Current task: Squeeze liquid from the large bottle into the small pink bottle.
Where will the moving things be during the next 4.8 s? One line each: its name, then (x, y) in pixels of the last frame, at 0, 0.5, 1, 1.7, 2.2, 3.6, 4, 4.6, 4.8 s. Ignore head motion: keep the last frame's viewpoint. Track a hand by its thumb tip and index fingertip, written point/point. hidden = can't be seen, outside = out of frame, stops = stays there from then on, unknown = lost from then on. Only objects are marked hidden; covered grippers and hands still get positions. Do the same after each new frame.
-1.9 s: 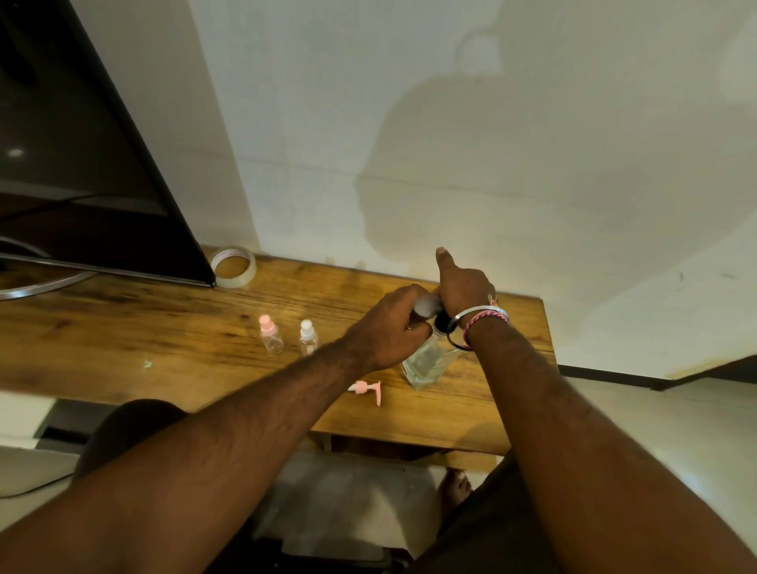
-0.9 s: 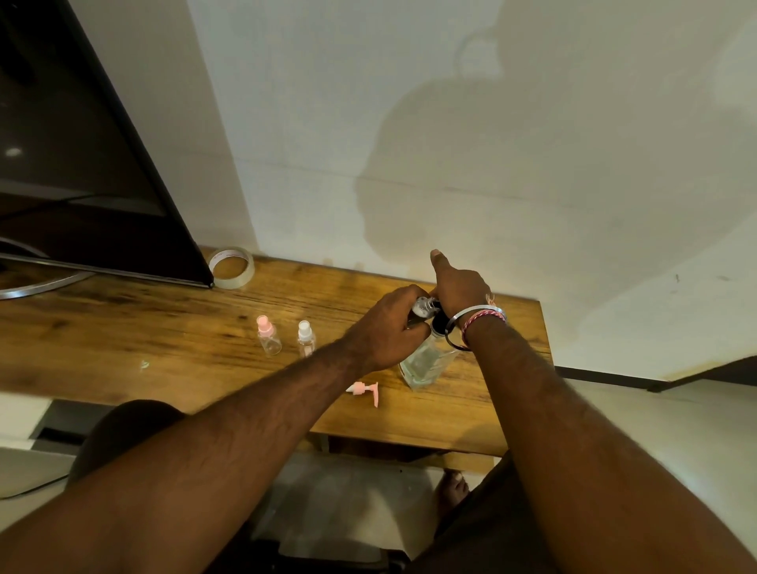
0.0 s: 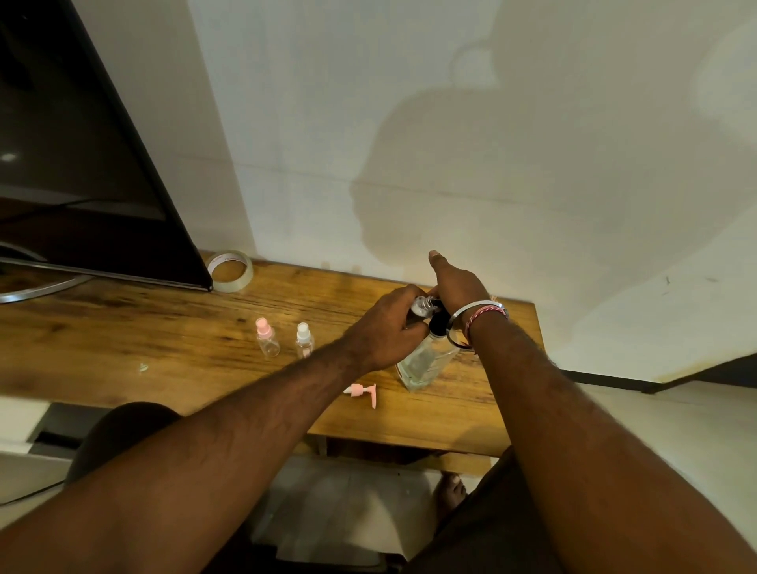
right hand: (435, 250)/(426, 294) (433, 255)/(425, 300) (432, 251)/(420, 298) (435, 255)/(428, 297) (435, 250)/(423, 298) (442, 264)/(430, 295) stops

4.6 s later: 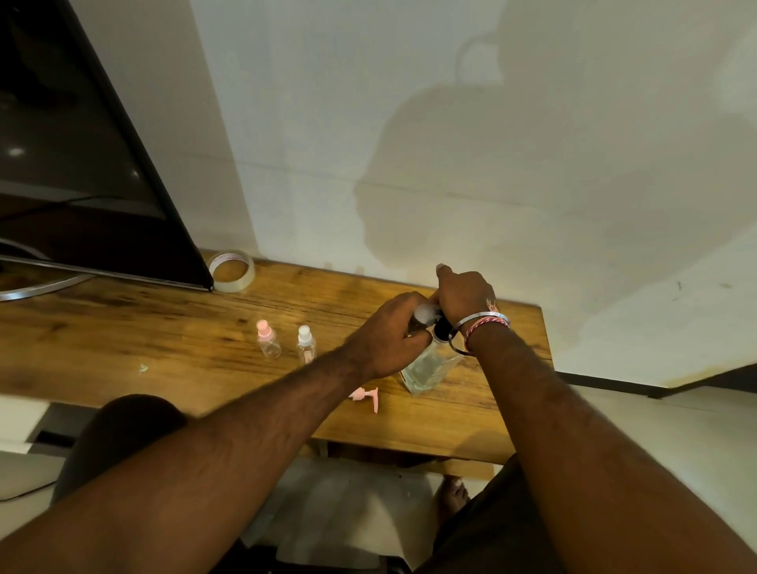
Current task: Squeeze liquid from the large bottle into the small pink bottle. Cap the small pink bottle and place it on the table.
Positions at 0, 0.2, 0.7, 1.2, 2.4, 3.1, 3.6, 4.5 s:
small clear pump bottle: (420, 317) (420, 317) (420, 318) (420, 319) (396, 366) (344, 419) (338, 415) (345, 395)
pink pump cap: (364, 395) (364, 395) (364, 395) (364, 395) hidden (365, 410) (355, 408) (392, 393)
left hand: (428, 329)/(433, 317) (427, 329)/(433, 316) (427, 330)/(433, 318) (427, 330)/(433, 317) (412, 373)/(413, 359) (358, 423)/(360, 404) (355, 416)/(355, 402) (358, 399)/(352, 376)
right hand: (445, 264)/(431, 297) (445, 264)/(434, 297) (443, 265)/(428, 297) (447, 263)/(437, 296) (479, 366)/(469, 383) (366, 409)/(365, 398) (360, 412)/(354, 401) (395, 390)/(389, 378)

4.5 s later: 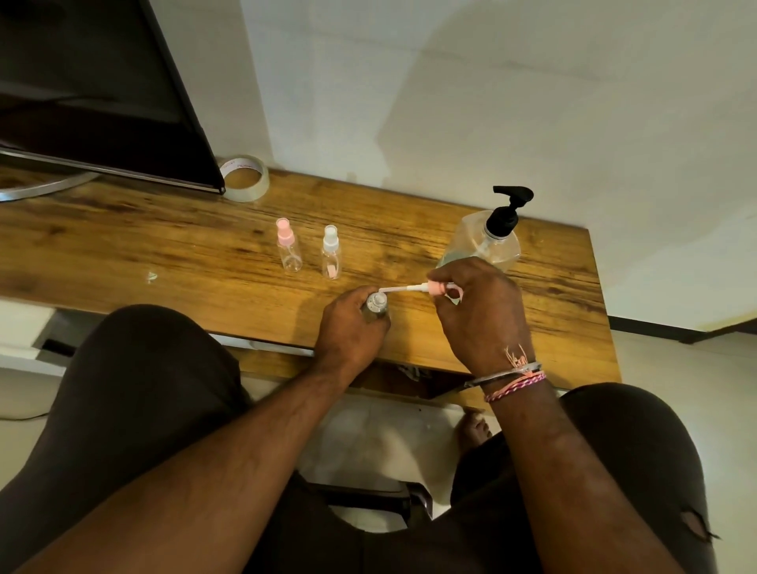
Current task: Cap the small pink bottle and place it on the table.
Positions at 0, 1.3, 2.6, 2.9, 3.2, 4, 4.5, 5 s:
small clear pump bottle: (374, 308) (382, 310) (385, 304) (385, 307) (389, 306) (395, 302) (386, 308) hidden
pink pump cap: (438, 289) (397, 291) (399, 283) (405, 287) (403, 282) (402, 271) (392, 284) (390, 273)
left hand: (389, 312)/(382, 289) (407, 311)/(403, 290) (408, 307)/(405, 284) (410, 307)/(406, 287) (412, 305)/(405, 281) (421, 305)/(414, 287) (414, 317)/(418, 300) (404, 293)/(405, 297)
right hand: (436, 293)/(430, 278) (387, 303)/(396, 268) (388, 296)/(394, 264) (384, 298)/(397, 280) (388, 292)/(401, 280) (395, 283)/(401, 271) (382, 302)/(383, 283) (375, 284)/(384, 281)

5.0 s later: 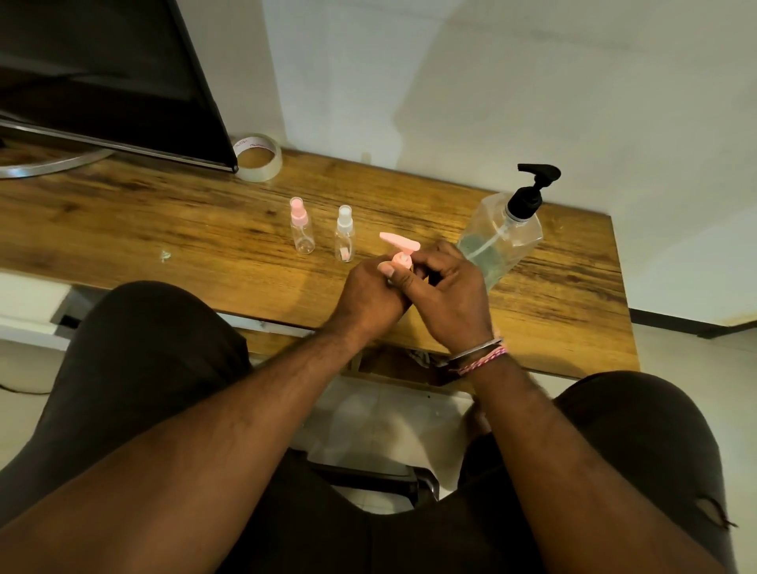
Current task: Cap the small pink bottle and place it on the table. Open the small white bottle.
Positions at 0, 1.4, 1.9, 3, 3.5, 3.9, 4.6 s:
small clear pump bottle: hidden hidden hidden (386, 259) (398, 184) (399, 167) (399, 176)
pink pump cap: (401, 252) (424, 260) (406, 254) (391, 239) (402, 164) (404, 144) (406, 147)
small clear spray bottle: (344, 243) (344, 243) (344, 243) (342, 239) (352, 209) (367, 195) (366, 217)
white spray cap with tube: (345, 215) (345, 215) (345, 215) (344, 213) (349, 186) (366, 172) (363, 190)
left hand: (414, 276)/(416, 279) (424, 299)/(429, 293) (422, 282)/(411, 265) (358, 239)/(336, 235) (367, 213)/(348, 209) (376, 199)/(360, 194) (377, 223)/(364, 219)
right hand: (385, 265)/(395, 262) (406, 258)/(427, 287) (385, 267)/(418, 266) (376, 265)/(388, 241) (393, 190)/(403, 170) (396, 174)/(403, 158) (388, 216)/(395, 193)

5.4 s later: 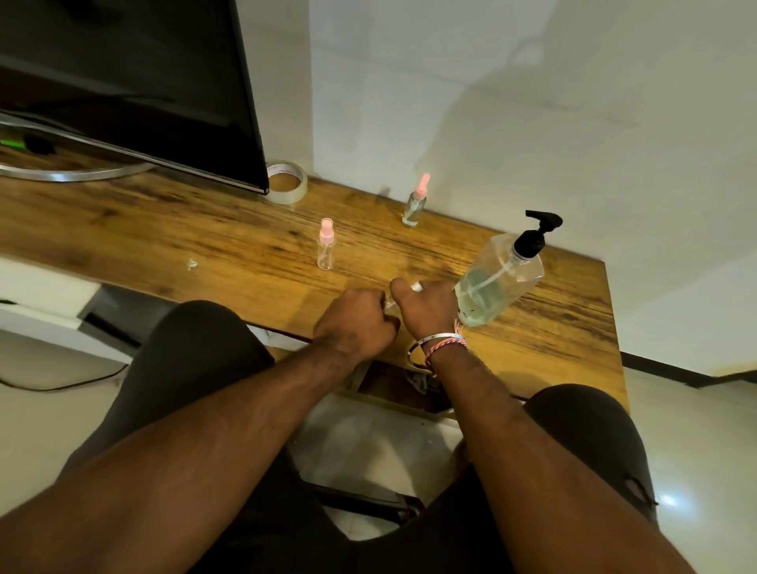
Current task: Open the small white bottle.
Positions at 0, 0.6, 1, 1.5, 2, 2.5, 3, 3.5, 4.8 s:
small clear spray bottle: (389, 303) (392, 303) (394, 301) (397, 302) (396, 299) (393, 299) (389, 294) (375, 281) (380, 285)
white spray cap with tube: (413, 289) (419, 287) (419, 283) (424, 284) (422, 281) (419, 281) (435, 270) (450, 279) (417, 318)
left hand: (392, 313)/(385, 314) (403, 318)/(398, 309) (405, 316)/(401, 308) (410, 317)/(405, 315) (406, 316)/(400, 316) (405, 311)/(399, 309) (407, 303)/(398, 301) (399, 290)/(382, 288) (385, 293)/(385, 285)
right hand: (397, 284)/(409, 310) (400, 285)/(412, 304) (398, 286)/(409, 277) (402, 286)/(410, 270) (404, 282)/(417, 270) (398, 283)/(409, 282) (424, 277)/(432, 263) (441, 276)/(443, 268) (404, 322)/(409, 306)

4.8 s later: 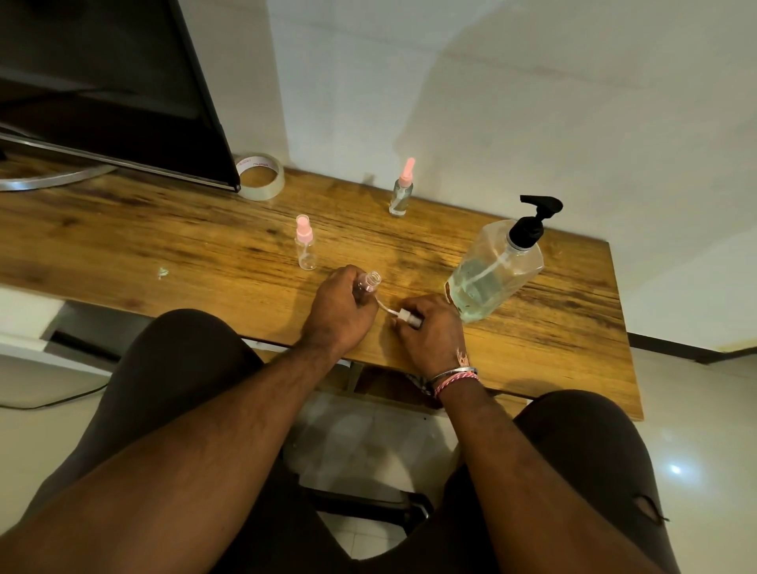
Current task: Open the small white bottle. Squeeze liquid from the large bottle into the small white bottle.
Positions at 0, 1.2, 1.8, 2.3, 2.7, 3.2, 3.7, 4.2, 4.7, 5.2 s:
small clear spray bottle: (364, 286) (403, 204) (487, 208) (481, 213) (476, 213) (485, 210) (483, 218) (487, 211) (488, 216) (482, 219)
large clear bottle with black pump: (493, 269) (493, 269) (493, 269) (495, 279) (489, 279) (491, 279) (483, 281) stops
left hand: (373, 293)/(372, 284) (417, 226)/(409, 215) (476, 241)/(487, 227) (470, 248)/(482, 229) (467, 247)/(476, 232) (478, 238)/(485, 214) (475, 244)/(486, 221) (476, 239)/(486, 218) (478, 240)/(488, 226) (476, 243)/(483, 229)
right hand: (395, 323)/(400, 305) (449, 158)/(433, 139) (555, 150)/(533, 173) (532, 147)/(493, 195) (520, 164)/(493, 194) (513, 167)/(501, 184) (513, 219)/(509, 192) (516, 176)/(500, 193) (525, 187)/(513, 195) (516, 216)/(513, 209)

